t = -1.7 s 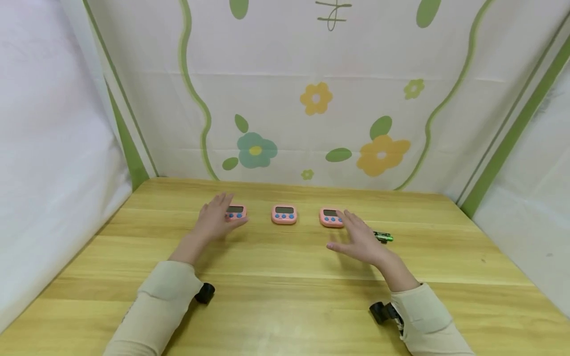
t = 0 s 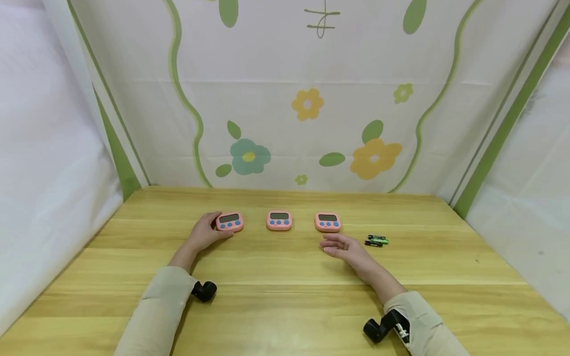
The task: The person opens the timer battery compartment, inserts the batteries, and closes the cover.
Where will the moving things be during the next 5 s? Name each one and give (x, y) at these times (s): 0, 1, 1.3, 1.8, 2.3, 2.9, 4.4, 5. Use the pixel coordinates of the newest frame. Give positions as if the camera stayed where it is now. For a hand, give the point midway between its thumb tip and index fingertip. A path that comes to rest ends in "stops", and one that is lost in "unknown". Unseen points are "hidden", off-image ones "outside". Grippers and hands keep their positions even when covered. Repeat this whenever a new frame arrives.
pink digital timer: (230, 222) (229, 221) (228, 218) (248, 214) (274, 226) (288, 239) (293, 241) (292, 244)
left hand: (225, 224) (224, 223) (227, 220) (246, 217) (273, 229) (286, 239) (289, 242) (284, 239)
right hand: (326, 245) (326, 244) (326, 243) (319, 245) (305, 241) (301, 246) (305, 237) (304, 239)

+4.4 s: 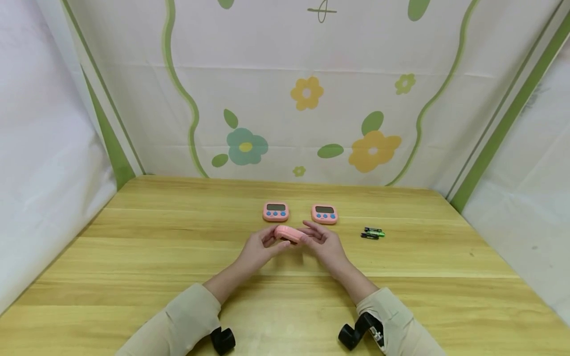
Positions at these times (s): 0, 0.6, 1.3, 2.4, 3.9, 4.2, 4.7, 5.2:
pink digital timer: (289, 234) (289, 238) (290, 246) (292, 253) (291, 251) stops
pink battery cover: hidden hidden (300, 246) (302, 253) (304, 252) (303, 248) (304, 242) (311, 238)
left hand: (285, 235) (280, 233) (285, 237) (288, 248) (287, 247) (286, 244) stops
right hand: (302, 231) (301, 232) (296, 240) (298, 246) (298, 245) (299, 240) (303, 236) (312, 231)

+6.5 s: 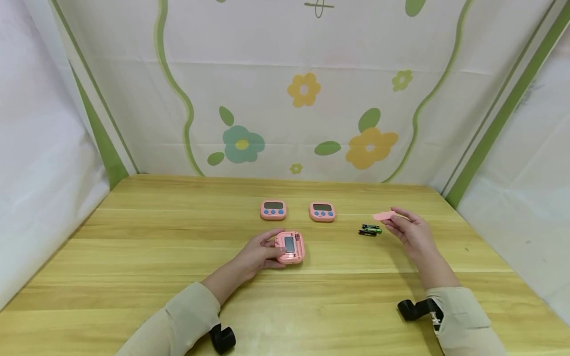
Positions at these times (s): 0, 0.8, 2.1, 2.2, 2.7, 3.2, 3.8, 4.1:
pink battery cover: (384, 216) (407, 228) (403, 235) (402, 236) (402, 237) hidden hidden hidden
right hand: (394, 213) (419, 228) (417, 232) (417, 231) (414, 225) (392, 222) (380, 222) (380, 224)

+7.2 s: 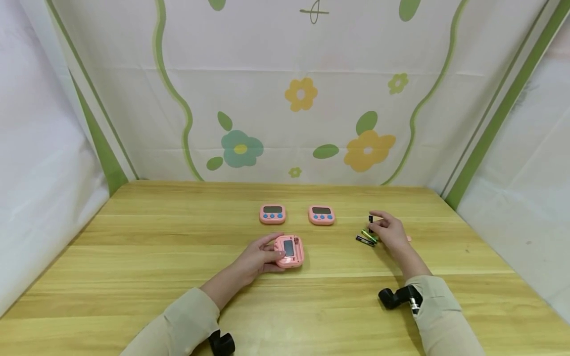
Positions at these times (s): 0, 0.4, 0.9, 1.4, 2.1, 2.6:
black AAA battery: (371, 221) (373, 222) (369, 223) (367, 220) (354, 221) (332, 228)
right hand: (372, 220) (375, 220) (376, 222) (375, 222) (356, 220) (337, 225)

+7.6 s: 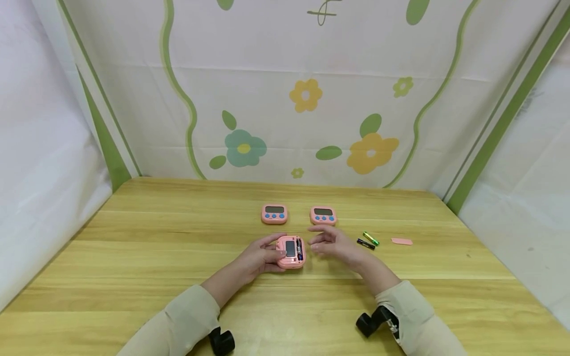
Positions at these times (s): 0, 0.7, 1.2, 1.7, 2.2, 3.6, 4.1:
pink battery cover: (402, 241) (402, 241) (402, 241) (402, 241) (402, 241) (401, 239) (387, 232)
right hand: (311, 239) (365, 229) (404, 229) (412, 236) (411, 239) (406, 240) (393, 230)

